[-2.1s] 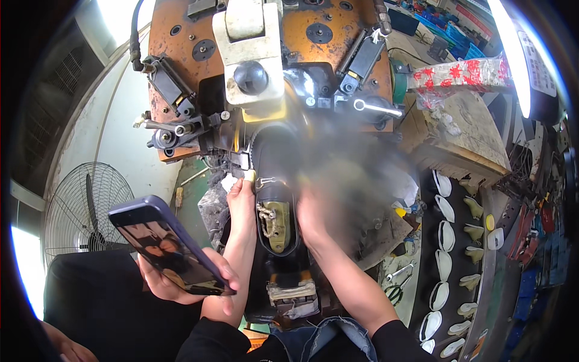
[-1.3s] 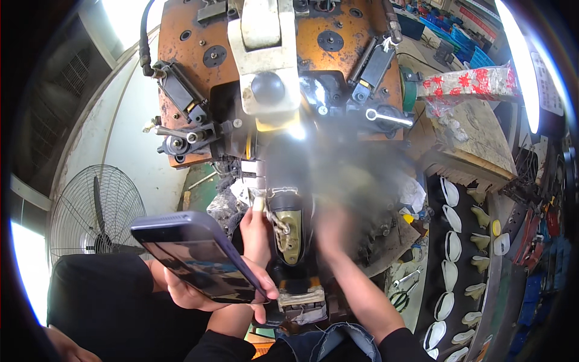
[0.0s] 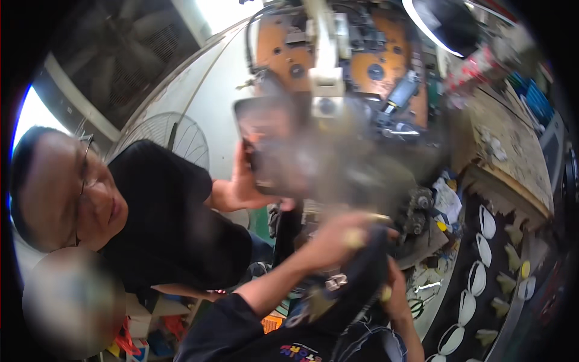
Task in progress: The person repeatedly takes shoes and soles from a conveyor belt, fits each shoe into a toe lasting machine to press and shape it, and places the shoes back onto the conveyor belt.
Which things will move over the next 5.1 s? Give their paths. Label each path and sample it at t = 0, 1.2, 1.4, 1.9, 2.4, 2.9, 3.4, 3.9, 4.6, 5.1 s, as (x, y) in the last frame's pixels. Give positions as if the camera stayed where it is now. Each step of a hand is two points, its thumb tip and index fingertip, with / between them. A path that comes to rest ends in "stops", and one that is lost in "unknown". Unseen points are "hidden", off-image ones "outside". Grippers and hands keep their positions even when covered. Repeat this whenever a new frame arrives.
black loafer on a last: (348, 276) outside outside outside hidden hidden hidden hidden hidden hidden
black loafer with white lining: hidden outside outside outside (461, 283) (339, 156) (334, 145) (337, 151) (339, 152) (334, 148)
olive green shoe last: hidden outside outside outside (443, 317) (347, 184) (329, 168) (330, 176) (334, 182) (330, 178)
left hand: (375, 246)/(381, 229) outside outside outside (475, 241)/(469, 244) (312, 150)/(322, 154) (319, 144)/(319, 151) (317, 153)/(321, 162) (314, 162)/(319, 165) (317, 156)/(326, 157)
right hand: (380, 276)/(378, 256) outside outside outside (456, 293)/(452, 291) (366, 163)/(363, 168) (358, 152)/(353, 158) (360, 164)/(355, 171) (363, 169)/(361, 180) (361, 157)/(352, 158)

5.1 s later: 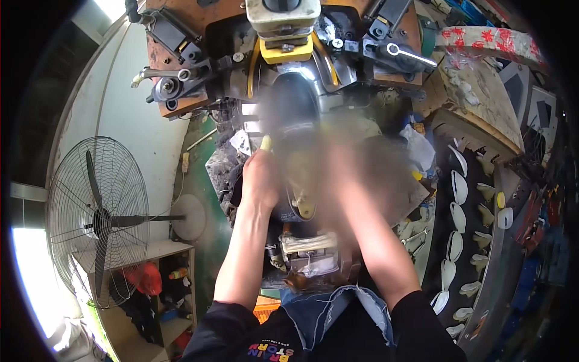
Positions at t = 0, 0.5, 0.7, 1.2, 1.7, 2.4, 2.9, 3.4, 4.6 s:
black loafer on a last: hidden hidden hidden hidden hidden hidden (264, 267) (481, 306) outside
left hand: (267, 144)/(279, 142) (268, 143)/(274, 141) (264, 141)/(269, 138) (265, 146)/(271, 144) (263, 143)/(271, 143) (238, 202)/(236, 201) (258, 276)/(255, 259) (459, 259)/(452, 259) outside
right hand: (327, 133)/(314, 137) (323, 137)/(318, 145) (318, 136)/(312, 142) (321, 139)/(316, 147) (322, 136)/(319, 149) (387, 170)/(389, 176) (356, 188)/(356, 182) (429, 303)/(435, 274) outside

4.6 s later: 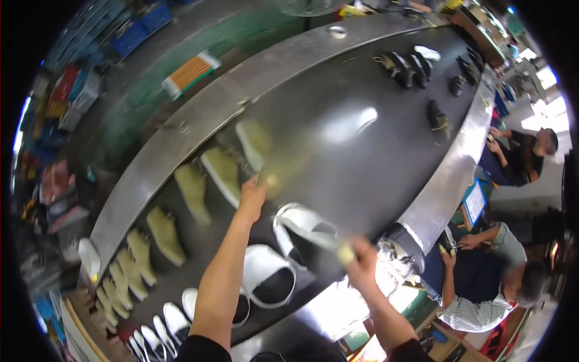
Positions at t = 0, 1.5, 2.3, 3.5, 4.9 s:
black loafer with white lining: (312, 235) outside outside hidden hidden
olive green shoe last: (282, 167) outside outside hidden hidden
left hand: (272, 179)/(270, 171) outside outside outside (240, 263)/(240, 242)
right hand: (339, 245)/(342, 246) outside outside outside (327, 228)/(317, 228)

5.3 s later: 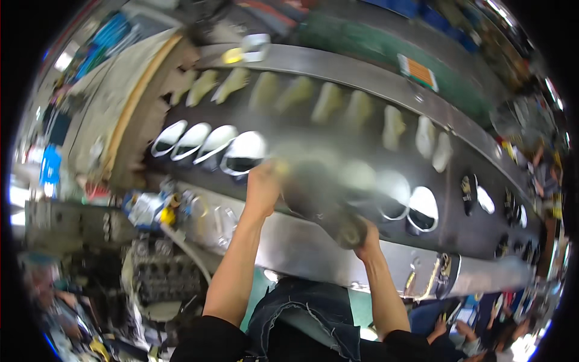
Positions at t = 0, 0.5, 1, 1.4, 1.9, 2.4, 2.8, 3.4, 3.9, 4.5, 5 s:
black loafer with white lining: hidden hidden hidden hidden hidden hidden hidden outside (304, 246) (469, 185) (469, 185)
black loafer with white lining: (321, 201) (112, 334) (115, 360) (114, 358) (119, 356) (121, 348) (121, 348) (121, 348) hidden hidden hidden
olive green shoe last: (348, 231) (126, 353) outside outside outside (135, 360) (135, 360) (135, 360) hidden hidden hidden
black loafer with white lining: hidden hidden hidden hidden hidden hidden hidden hidden (443, 209) (476, 215) (456, 182)
olive green shoe last: hidden hidden hidden hidden hidden hidden hidden hidden (459, 158) (472, 159) (430, 192)
left hand: (285, 165)/(288, 169) (121, 312)/(128, 310) (131, 352)/(132, 346) (128, 349)/(131, 350) (137, 350)/(139, 345) (149, 350)/(152, 347) (197, 345)/(193, 345) outside (317, 218)/(315, 207) (455, 174)/(452, 159) (415, 177)/(417, 173)
right hand: (360, 214)/(348, 214) (137, 284)/(141, 287) (117, 331)/(121, 332) (119, 329)/(124, 331) (130, 327)/(135, 328) (131, 312)/(133, 310) (155, 263)/(160, 258) (159, 344)/(150, 338) (317, 258)/(328, 234) (433, 251)/(438, 247) (456, 205)/(449, 202)

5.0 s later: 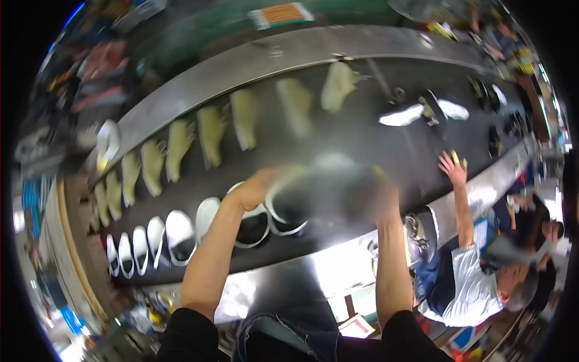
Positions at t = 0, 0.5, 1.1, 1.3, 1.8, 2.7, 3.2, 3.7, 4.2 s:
black loafer with white lining: hidden hidden hidden hidden hidden outside (212, 320) (393, 100) (393, 100)
black loafer with white lining: (326, 195) outside outside outside outside outside hidden hidden hidden
olive green shoe last: (283, 240) outside outside outside outside outside hidden hidden hidden
black loafer with white lining: (343, 183) (343, 183) (343, 183) (343, 183) (343, 183) (343, 183) (343, 183) (390, 194) (336, 166)
olive green shoe last: (337, 87) (337, 87) (337, 87) (337, 87) (337, 87) (337, 87) (337, 87) (363, 85) hidden
left hand: (292, 185)/(298, 172) (137, 334)/(140, 331) outside outside outside outside (204, 293)/(200, 280) (368, 109)/(359, 91) (300, 162)/(305, 149)
right hand: (379, 177)/(368, 176) (180, 316)/(182, 314) outside outside outside outside (265, 296)/(265, 273) (379, 239)/(381, 234) (384, 170)/(378, 169)

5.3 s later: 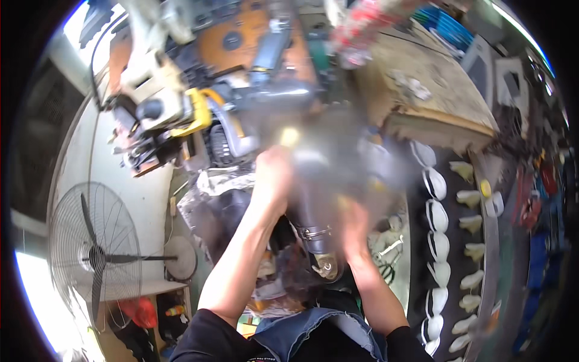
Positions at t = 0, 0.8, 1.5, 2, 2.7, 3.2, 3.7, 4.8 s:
black loafer with white lining: hidden hidden hidden (205, 293) outside outside outside hidden
black loafer with white lining: (314, 213) (209, 166) (219, 170) (219, 170) hidden hidden hidden hidden
olive green shoe last: (326, 265) (216, 205) (224, 209) (224, 209) hidden hidden hidden hidden
black loafer with white lining: hidden hidden hidden hidden hidden outside outside (249, 188)
olive green shoe last: (454, 356) (454, 356) (454, 356) (454, 356) (454, 356) outside outside (279, 236)
left hand: (284, 144)/(294, 155) (209, 176)/(214, 175) (249, 267)/(249, 258) (187, 259)/(200, 242) (446, 361)/(451, 357) outside (453, 348)/(451, 347) (209, 176)/(230, 176)
right hand: (340, 199)/(334, 204) (253, 161)/(251, 176) (303, 191)/(296, 197) (297, 253)/(290, 240) outside outside outside (282, 180)/(283, 194)

